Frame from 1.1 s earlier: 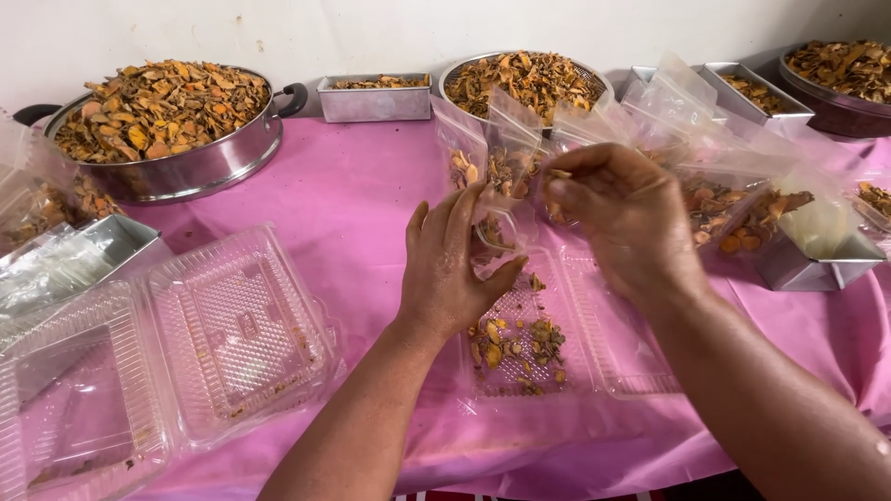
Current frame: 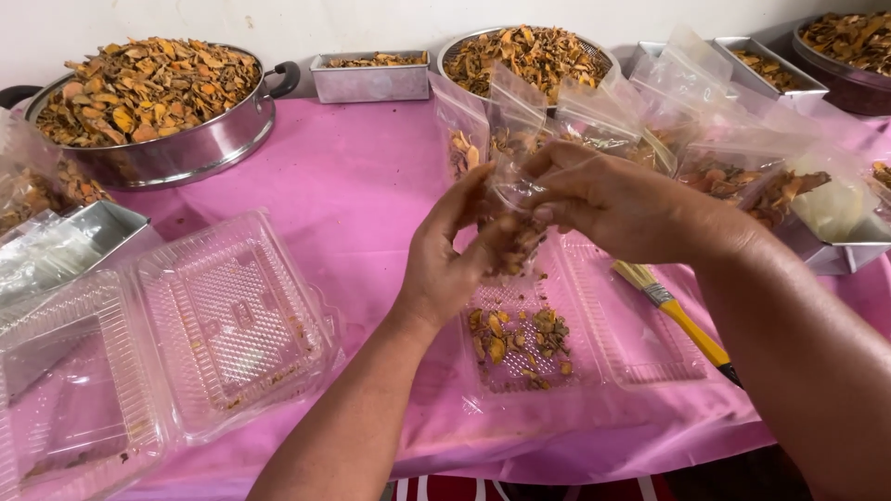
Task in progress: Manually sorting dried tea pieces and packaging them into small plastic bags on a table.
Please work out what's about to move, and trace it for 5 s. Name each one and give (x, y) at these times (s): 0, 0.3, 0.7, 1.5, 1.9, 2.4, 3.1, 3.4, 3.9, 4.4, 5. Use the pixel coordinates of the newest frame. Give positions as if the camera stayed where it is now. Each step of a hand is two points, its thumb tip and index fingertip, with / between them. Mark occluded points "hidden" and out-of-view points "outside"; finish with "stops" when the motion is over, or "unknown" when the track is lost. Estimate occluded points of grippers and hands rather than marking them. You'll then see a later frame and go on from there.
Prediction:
small clear zip bag of dried tea pieces: (510, 230) (497, 248) (461, 214) (457, 211) (464, 214) (494, 229) (456, 218) (466, 223) (466, 227) (468, 226) (484, 235)
left hand: (520, 228)/(493, 167) (472, 202)/(478, 185) (418, 167)/(422, 156) (425, 174)/(427, 159) (437, 179)/(442, 167) (493, 204)/(496, 196) (417, 174)/(420, 163) (434, 180)/(436, 167) (435, 182)/(438, 170) (440, 185)/(444, 171) (474, 198)/(477, 192)
right hand: (534, 209)/(509, 217) (539, 208)/(510, 204) (491, 283)/(484, 264) (503, 274)/(488, 279) (550, 231)/(531, 216) (516, 207)/(506, 212) (535, 211)/(528, 194) (533, 327)/(521, 282) (544, 333)/(514, 316) (535, 297)/(518, 304) (504, 193)/(488, 182)

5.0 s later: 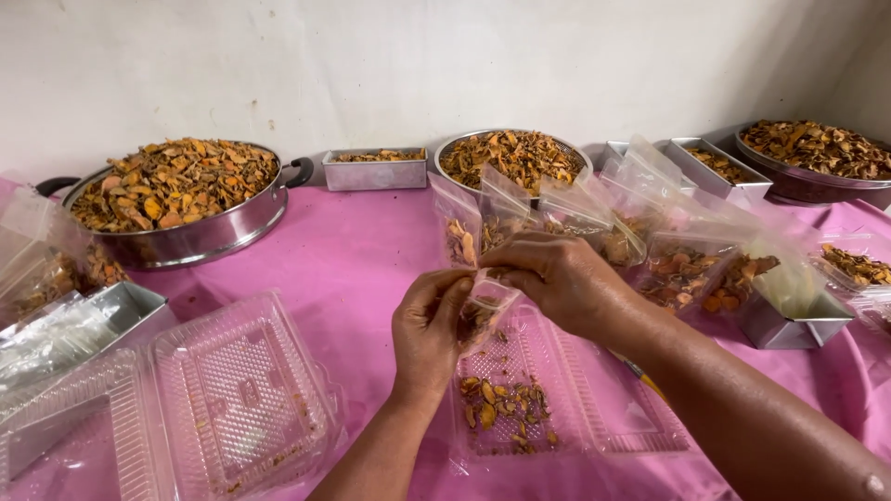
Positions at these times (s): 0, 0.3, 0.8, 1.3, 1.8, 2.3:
small clear zip bag of dried tea pieces: (479, 312) (486, 311) (483, 313) (473, 310) (487, 316) (524, 270)
left hand: (470, 279)/(472, 273) (478, 282)/(480, 276) (470, 279)/(475, 274) (448, 272)/(454, 265) (478, 287)/(487, 279) (478, 293)/(481, 271)
right hand: (495, 274)/(481, 265) (501, 283)/(505, 278) (484, 270)/(489, 272) (491, 304)/(476, 293) (500, 319)/(494, 335) (557, 262)/(550, 261)

